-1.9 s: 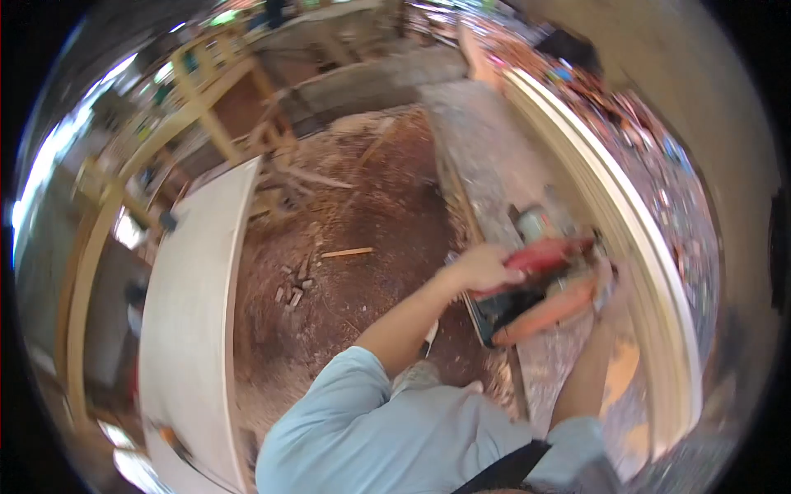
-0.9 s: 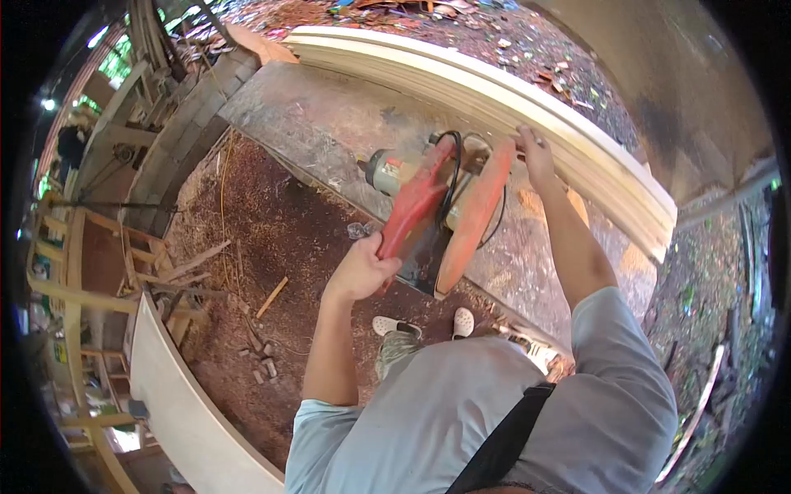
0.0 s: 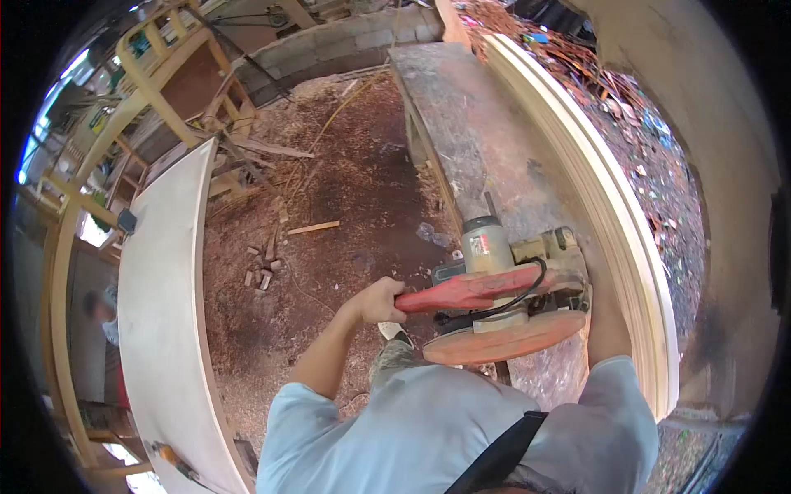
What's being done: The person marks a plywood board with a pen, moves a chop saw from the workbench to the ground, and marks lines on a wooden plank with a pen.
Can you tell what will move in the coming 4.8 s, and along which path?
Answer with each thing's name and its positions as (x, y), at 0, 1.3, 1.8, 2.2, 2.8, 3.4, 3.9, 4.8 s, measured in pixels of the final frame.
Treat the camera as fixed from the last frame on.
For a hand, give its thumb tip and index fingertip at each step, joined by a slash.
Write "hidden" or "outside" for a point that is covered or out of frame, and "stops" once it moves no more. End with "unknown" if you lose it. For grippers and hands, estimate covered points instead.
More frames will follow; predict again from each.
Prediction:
red and orange chop saw: (507, 296) (427, 243) (378, 162) (359, 128) (339, 81) (340, 57) (331, 56) (302, 50)
left hand: (405, 319)/(405, 304) (326, 231)/(334, 224) (298, 159)/(300, 158) (286, 126)/(289, 125) (285, 75)/(288, 74) (295, 53)/(297, 54) (290, 53)/(292, 53) (264, 58)/(267, 60)
right hand: (583, 234)/(578, 237) (517, 205)/(510, 213) (457, 125)/(450, 134) (418, 93)/(413, 101) (393, 61)/(393, 65) (363, 46)/(370, 47) (353, 41)/(356, 42) (324, 26)/(327, 29)

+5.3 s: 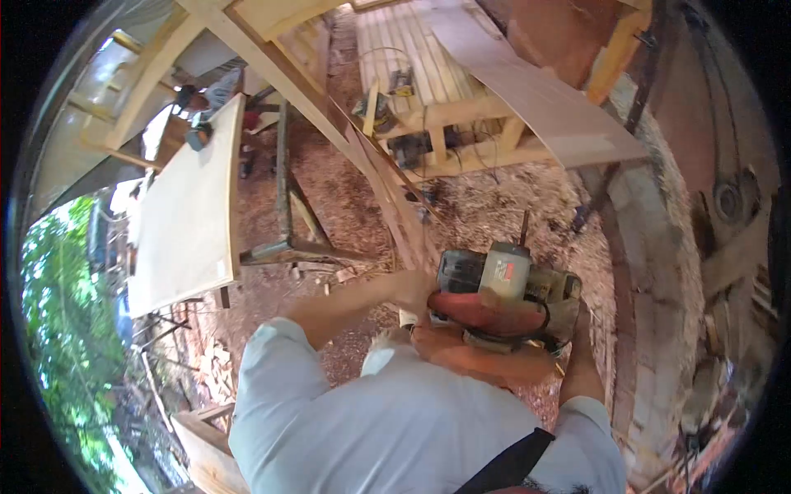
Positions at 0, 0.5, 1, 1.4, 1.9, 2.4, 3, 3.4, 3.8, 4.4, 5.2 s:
red and orange chop saw: (501, 311) (467, 305) (470, 267) (503, 231) (494, 232) (495, 243) stops
pen: hidden hidden hidden hidden hidden hidden hidden hidden hidden (211, 371) (200, 423)
left hand: (422, 330)/(423, 305) (453, 316)/(446, 301) (473, 282)/(463, 276) (506, 236)/(500, 238) (494, 268)/(491, 263) (464, 277)/(459, 277) (340, 356)/(342, 356) (309, 407)/(313, 406) (363, 439)/(368, 439) (260, 473)/(268, 475) (218, 459)/(225, 462)
right hand: (577, 304)/(573, 303) (525, 312)/(527, 307) (586, 433)/(580, 435) (611, 441)/(609, 439) (578, 485)/(571, 493) (582, 297)/(580, 308) (457, 305)/(458, 309) (311, 317)/(315, 318) (273, 355)/(277, 355) (211, 375)/(214, 375) (182, 420)/(184, 419)

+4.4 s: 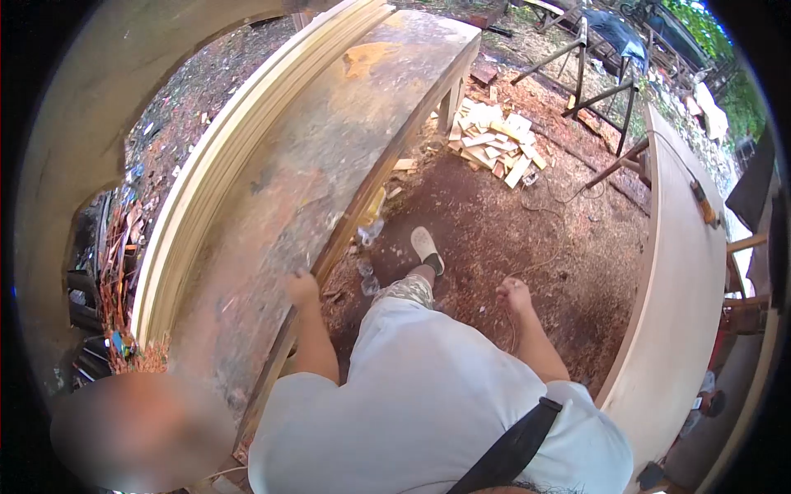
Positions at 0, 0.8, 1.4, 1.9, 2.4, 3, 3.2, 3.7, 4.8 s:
long narrow wooden plank: hidden hidden (283, 79) (277, 83) (311, 82) (339, 125) (357, 140) (345, 164) (375, 99)
pen: (510, 288) (449, 126) (409, 52) (409, 49) (409, 49) hidden hidden hidden (403, 64)
left hand: (301, 269)/(296, 273) (366, 119)/(356, 125) (283, 77)/(276, 77) (284, 83)/(275, 84) (322, 76)/(310, 86) (357, 85)/(352, 103) (345, 111)/(344, 119) (318, 182)/(313, 202) (366, 56)/(349, 62)
right hand: (505, 282)/(502, 284) (470, 79)/(469, 83) (402, 49)/(405, 47) (402, 47)/(405, 44) (401, 50)/(405, 46) (437, 14)/(444, 10) (407, 18)/(411, 12) (398, 68)/(400, 65) (398, 64)/(402, 61)

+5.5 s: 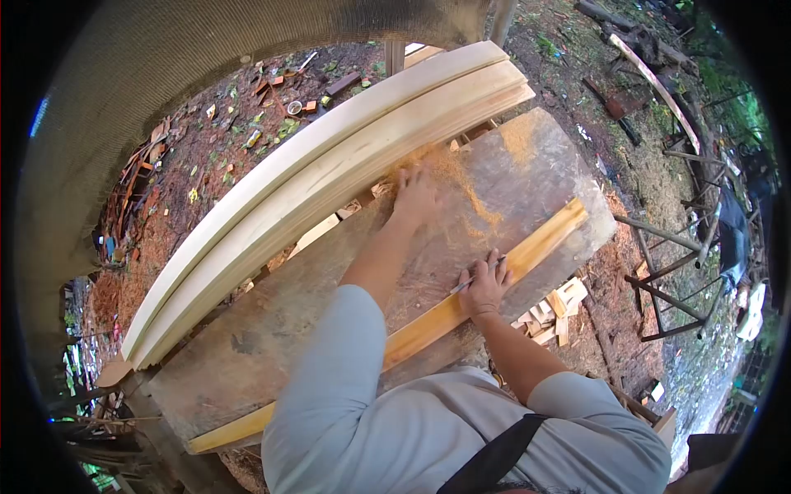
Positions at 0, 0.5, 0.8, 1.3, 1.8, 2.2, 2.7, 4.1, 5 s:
long narrow wooden plank: (414, 336) (369, 363) (321, 393) (327, 388) (338, 381) (330, 356) (327, 367) (313, 389) (311, 388)
pen: (476, 277) (470, 278) (466, 277) (474, 307) (476, 301) (459, 281) hidden (460, 303) (457, 294)
left hand: (446, 199)/(435, 196) (300, 316)/(288, 315) (290, 411)/(290, 418) (308, 389)/(312, 394) (322, 391)/(321, 387) (361, 380)/(352, 385) (362, 377)/(353, 381) (337, 364)/(335, 362) (332, 365)/(333, 367)
right hand: (466, 274)/(476, 267) (465, 272)/(474, 266) (462, 274)/(474, 266) (470, 319)/(459, 292) (465, 311)/(461, 292) (450, 297)/(440, 274) (455, 299)/(450, 283) (457, 309)/(452, 302) (455, 302)/(447, 292)

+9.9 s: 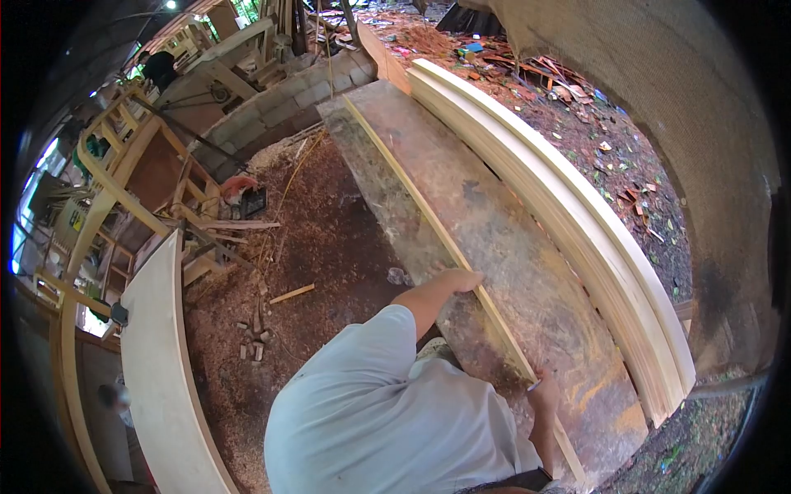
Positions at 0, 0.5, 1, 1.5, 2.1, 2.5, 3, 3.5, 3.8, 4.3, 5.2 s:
right hand: (534, 379)/(538, 372) (538, 381)/(539, 373) (534, 381)/(539, 374) (530, 379)/(540, 372) (528, 381)/(540, 373) (527, 382)/(539, 372) (529, 383)/(539, 374) (527, 382)/(540, 374) (531, 382)/(539, 374) (531, 381)/(539, 373) (530, 374)/(550, 355)

